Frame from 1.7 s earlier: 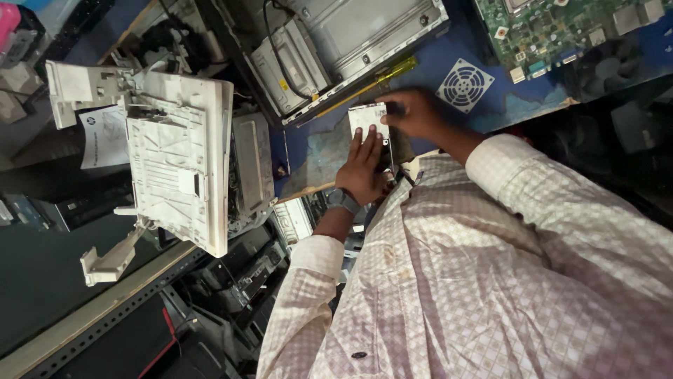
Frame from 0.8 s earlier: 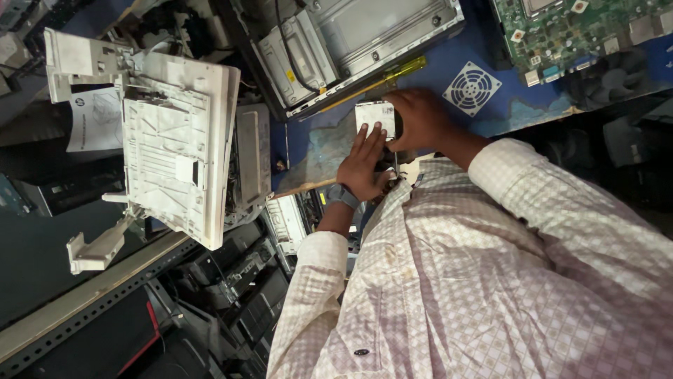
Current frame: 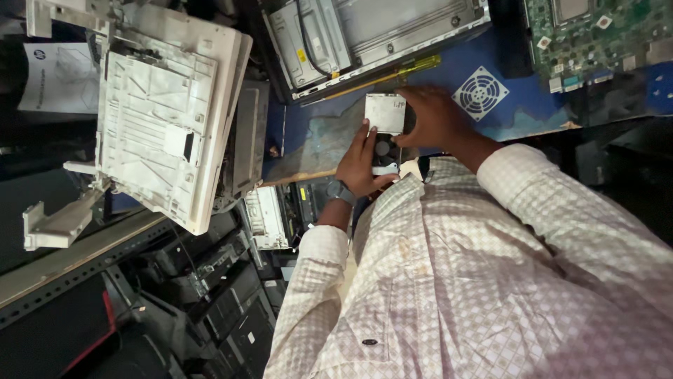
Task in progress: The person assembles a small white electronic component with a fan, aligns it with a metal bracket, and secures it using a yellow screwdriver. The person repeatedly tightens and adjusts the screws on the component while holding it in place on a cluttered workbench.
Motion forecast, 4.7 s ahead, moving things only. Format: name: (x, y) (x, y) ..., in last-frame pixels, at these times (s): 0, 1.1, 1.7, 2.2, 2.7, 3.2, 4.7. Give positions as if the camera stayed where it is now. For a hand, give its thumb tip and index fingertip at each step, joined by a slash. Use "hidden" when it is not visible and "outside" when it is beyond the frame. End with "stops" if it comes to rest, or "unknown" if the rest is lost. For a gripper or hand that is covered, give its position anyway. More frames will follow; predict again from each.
small metal power supply with fan: (385, 133) (381, 136) (380, 139) (381, 140) (380, 139) (384, 145) (410, 152)
left hand: (396, 182)/(371, 128) (399, 180)/(363, 136) (396, 180)/(363, 141) (366, 168)/(367, 158) (366, 170)/(361, 166) (358, 167)/(363, 167) (375, 152)/(376, 150)
right hand: (397, 141)/(397, 91) (390, 137)/(392, 89) (382, 141)/(383, 95) (382, 141)/(384, 93) (380, 142)/(383, 92) (386, 150)/(396, 104) (427, 151)/(423, 121)

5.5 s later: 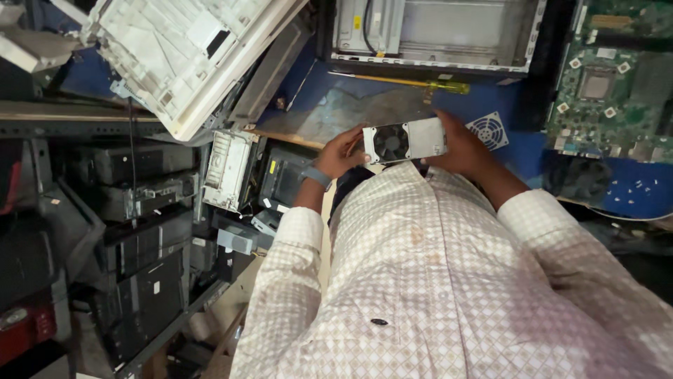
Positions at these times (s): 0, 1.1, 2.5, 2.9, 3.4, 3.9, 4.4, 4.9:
small metal power supply with fan: (405, 141) (396, 138) (386, 138) (388, 137) (387, 134) (388, 133) (392, 132) (396, 130)
right hand: (425, 164)/(435, 109) (415, 162)/(433, 102) (369, 162)/(359, 127) (372, 164)/(358, 128) (373, 161)/(358, 123) (371, 160)/(357, 121) (378, 161)/(359, 124) (376, 158)/(366, 115)

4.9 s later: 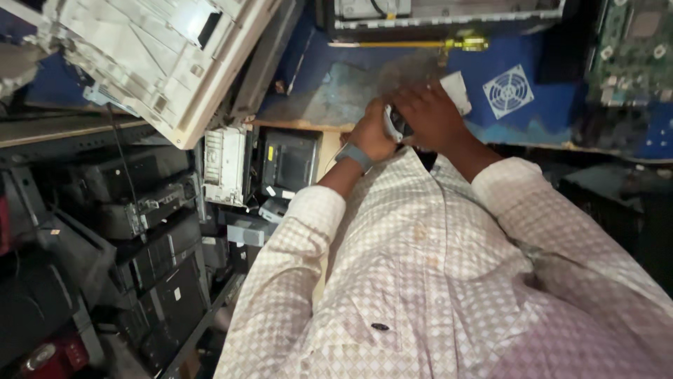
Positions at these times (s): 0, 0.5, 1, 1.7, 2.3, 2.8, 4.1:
small metal power supply with fan: (426, 108) (435, 110) (436, 108) (443, 105) (446, 104) (449, 104) (450, 97)
left hand: (398, 133)/(391, 94) (399, 134)/(398, 97) (400, 141)/(400, 98) (407, 144)/(405, 89) (419, 141)/(413, 92) (429, 136)/(427, 83) (443, 125)/(455, 63)
right hand: (406, 141)/(393, 96) (448, 125)/(462, 84) (460, 122)/(471, 93) (470, 119)/(485, 92) (463, 114)/(482, 95) (460, 114)/(484, 94) (452, 121)/(482, 88)

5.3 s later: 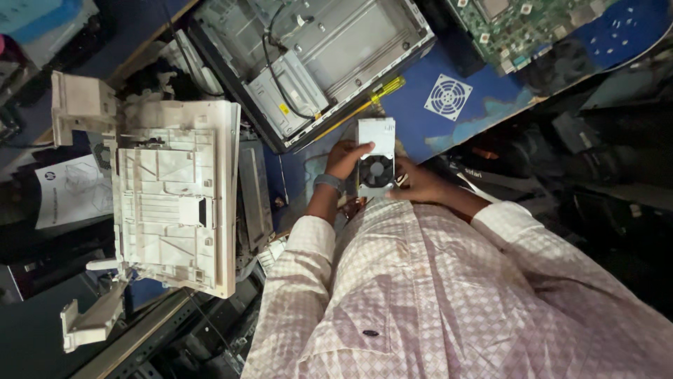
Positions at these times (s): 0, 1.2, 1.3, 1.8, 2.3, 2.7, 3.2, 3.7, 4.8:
small metal power supply with fan: (376, 156) (396, 154) (395, 155) (397, 152) (392, 154) (386, 159) (383, 164) (385, 167) (390, 162)
metal cover with yellow label: hidden (400, 153) (397, 154) (400, 151) (396, 153) (390, 156) (387, 163) (388, 165) (393, 159)
long yellow screwdriver: (354, 113) (354, 113) (354, 113) (354, 113) (354, 113) (354, 113) (354, 113) (354, 113) (379, 121)
left hand: (371, 145)/(367, 150) (383, 165)/(376, 154) (383, 163)/(377, 154) (379, 160)/(380, 150) (390, 111)/(397, 103) (367, 121)/(365, 127) (364, 129)/(361, 135) (363, 131)/(358, 138) (357, 163)/(353, 148)
right hand: (389, 192)/(389, 160) (391, 187)/(397, 169) (389, 184)/(406, 156) (398, 166)/(413, 171) (402, 146)/(416, 121) (390, 162)/(404, 156) (397, 175)/(408, 173) (398, 177)/(407, 175) (415, 112)/(415, 107)

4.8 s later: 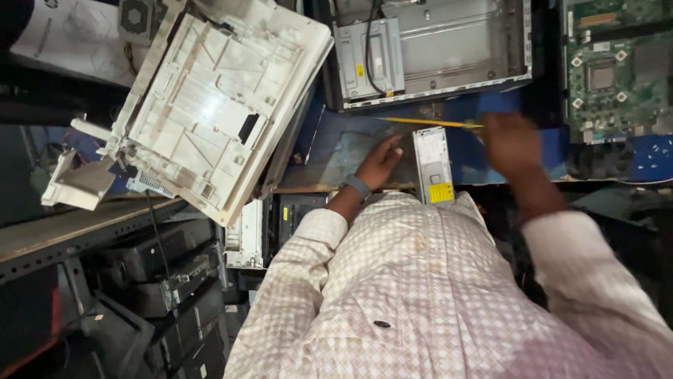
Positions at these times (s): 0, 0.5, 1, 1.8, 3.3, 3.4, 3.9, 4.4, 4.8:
long yellow screwdriver: (447, 123) (503, 150) (510, 168) (476, 115) (441, 64) (444, 64) (458, 174) (494, 227) (528, 224)
left hand: (400, 153)/(399, 138) (420, 157)/(417, 129) (420, 159)/(420, 131) (424, 162)/(424, 133) (421, 161)/(417, 135) (421, 161)/(417, 136) (418, 157)/(414, 134) (418, 156)/(412, 133) (419, 157)/(411, 129)
right hand: (485, 130)/(487, 126) (546, 165)/(561, 158) (561, 186)/(575, 181) (501, 47)/(514, 53) outside/(450, 4) outside (501, 226)/(496, 224) (482, 255)/(487, 248) (542, 230)/(543, 240)

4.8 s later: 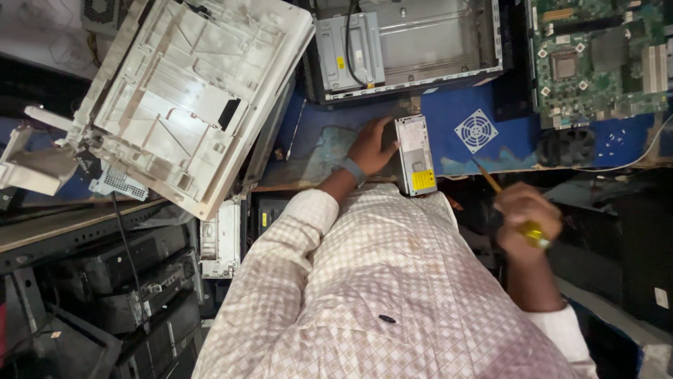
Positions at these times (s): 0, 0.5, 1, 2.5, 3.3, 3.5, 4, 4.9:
small metal power supply with fan: (413, 156) (410, 160) (405, 161) (394, 147) (400, 153) (399, 153) (400, 153) (411, 145)
metal cover with yellow label: (416, 155) (413, 160) (409, 159) (429, 152) (406, 152) (404, 152) (403, 151) hidden
long yellow screwdriver: (503, 195) (524, 178) (342, 157) (349, 134) stops
left hand: (396, 145)/(388, 118) (412, 183)/(416, 148) (330, 181)/(329, 175) (384, 132)/(383, 121) (395, 148)/(383, 109) (396, 155)/(380, 111) (394, 141)/(381, 115) (412, 156)/(390, 126)
right hand: (513, 203)/(514, 213) (630, 178)/(569, 187) (393, 157)/(419, 124) (436, 133)/(447, 129) (408, 122)/(411, 117) (402, 123)/(423, 108) (412, 130)/(409, 136) (428, 146)/(428, 136)

